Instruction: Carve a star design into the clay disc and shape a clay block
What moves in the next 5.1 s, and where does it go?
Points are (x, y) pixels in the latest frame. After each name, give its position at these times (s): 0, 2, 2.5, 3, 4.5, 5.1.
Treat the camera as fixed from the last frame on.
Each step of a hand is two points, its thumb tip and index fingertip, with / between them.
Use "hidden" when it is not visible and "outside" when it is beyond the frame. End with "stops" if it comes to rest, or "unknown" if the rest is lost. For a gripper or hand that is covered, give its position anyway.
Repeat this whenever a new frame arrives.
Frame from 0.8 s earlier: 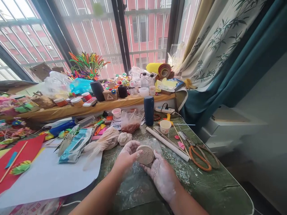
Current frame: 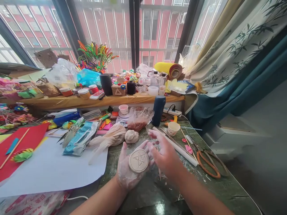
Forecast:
clay disc with carved star: (139, 161) hidden (143, 161) (157, 164) (143, 158) (137, 158)
left hand: (127, 141)/(148, 141) (151, 170)/(149, 143) (137, 143)/(153, 143) (159, 173)/(157, 148) (153, 161)/(148, 141) (129, 140)/(142, 140)
right hand: (149, 146)/(149, 133) (158, 144)/(147, 145) (140, 179)/(144, 142) (168, 144)/(147, 144) (162, 145)/(141, 146) (148, 159)/(148, 138)

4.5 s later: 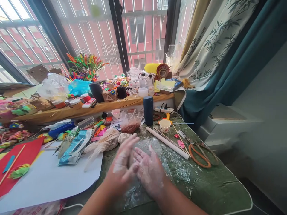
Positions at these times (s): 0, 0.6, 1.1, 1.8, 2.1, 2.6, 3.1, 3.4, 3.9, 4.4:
clay disc with carved star: (131, 159) (126, 160) (151, 156) (152, 152) (130, 160) (149, 154) (142, 167) (143, 166) (144, 163) (145, 158)
left hand: (136, 160)/(134, 142) (117, 143)/(132, 142) (127, 146)/(134, 143) (127, 141)/(134, 140) (122, 142)/(137, 142) (128, 144)/(137, 147) (138, 161)/(134, 146) (125, 148)/(139, 149) (133, 152)/(133, 146) (137, 152)/(144, 147)
right hand: (151, 144)/(132, 148) (134, 159)/(137, 139) (149, 148)/(141, 138) (155, 142)/(148, 138) (134, 161)/(136, 143) (145, 153)/(141, 141) (151, 148)/(136, 151) (129, 169)/(132, 145) (152, 145)/(138, 148) (161, 143)/(140, 142)

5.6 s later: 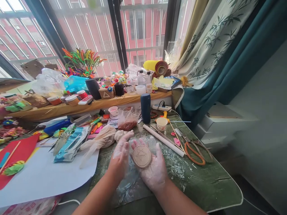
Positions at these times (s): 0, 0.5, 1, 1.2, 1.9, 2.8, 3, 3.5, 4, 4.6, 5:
clay disc with carved star: (142, 156) (130, 165) (118, 167) (140, 172) (130, 160) (141, 151) (123, 161) (138, 157) (134, 165) (128, 176) (120, 175)
left hand: (131, 142)/(135, 136) (123, 153)/(134, 151) (119, 153)/(127, 147) (130, 160)/(130, 147) (125, 158)/(122, 143) (120, 148)/(126, 147) (115, 147)/(127, 146) (119, 150)/(125, 148) (133, 162)/(131, 152) (123, 157)/(133, 159) (116, 154)/(123, 157)
right hand: (156, 142)/(141, 140) (135, 159)/(134, 141) (147, 150)/(140, 149) (147, 150)/(134, 154) (143, 144)/(126, 149) (145, 148)/(137, 140) (121, 167)/(125, 146) (141, 148)/(131, 141) (143, 145)/(130, 149) (132, 169)/(132, 148) (133, 173)/(133, 159)

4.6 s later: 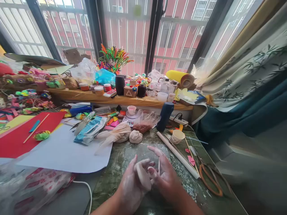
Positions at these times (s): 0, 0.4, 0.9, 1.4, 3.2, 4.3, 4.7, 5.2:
clay disc with carved star: (143, 176) (135, 172) (152, 165) (143, 168) (152, 162) (148, 167) (149, 167) (149, 162)
white paper sheet: (74, 153) (74, 153) (74, 153) (74, 153) (74, 153) (76, 154) (99, 101) (97, 139)
beige knotted plastic bag: (117, 133) (117, 133) (117, 133) (117, 133) (109, 116) (110, 113) stops
left hand: (140, 156)/(149, 161) (134, 151)/(140, 155) (140, 149)/(148, 154) (132, 153)/(148, 155) (110, 113)/(110, 113) (95, 150)/(94, 152) (111, 123)/(115, 117) (123, 154)/(127, 142)
right hand: (149, 171)/(150, 150) (151, 175)/(149, 161) (166, 156)/(152, 150) (148, 169)/(152, 148) (158, 165)/(150, 157) (154, 170)/(147, 161) (156, 168)/(147, 161) (153, 160)/(148, 154)

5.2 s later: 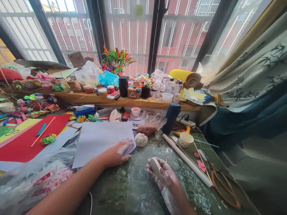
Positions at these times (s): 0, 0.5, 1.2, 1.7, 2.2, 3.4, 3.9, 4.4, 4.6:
clay disc with carved star: (157, 168) (121, 129) (121, 136) (122, 133) stops
white paper sheet: (102, 142) (107, 138) (106, 137) (110, 135) (107, 133) stops
lump of pale clay: (141, 139) (141, 139) (141, 139) (138, 140) (153, 141) (135, 146) (141, 148) (147, 149) (135, 139)
small piece of pale clay: hidden hidden hidden hidden hidden hidden hidden (163, 162) (173, 169)
left hand: (129, 157)/(133, 145) (126, 154)/(132, 144) (117, 159)/(119, 147) (118, 153)/(119, 145) (117, 145)/(118, 140) (152, 152)/(147, 161) (187, 184)/(184, 187) (142, 136)/(142, 142) (136, 127)/(134, 132)
right hand: (162, 166)/(155, 159) (116, 133)/(123, 124) (117, 140)/(122, 128) (136, 144)/(134, 135) (152, 135)/(148, 134) (156, 160)/(143, 168) (180, 161)/(169, 166) (167, 148)/(165, 158) (174, 152)/(172, 161)

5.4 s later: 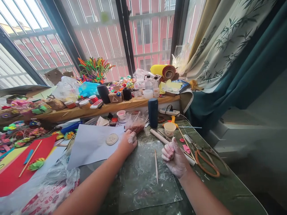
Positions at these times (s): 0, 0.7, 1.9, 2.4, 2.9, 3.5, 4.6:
lump of pale clay: (132, 139) hidden (130, 161) (130, 161) (130, 161) hidden (128, 150)
small piece of pale clay: (162, 155) (165, 150) hidden (141, 165) (140, 163) hidden hidden
right hand: (172, 139)/(175, 153) (161, 150)/(161, 145) unknown

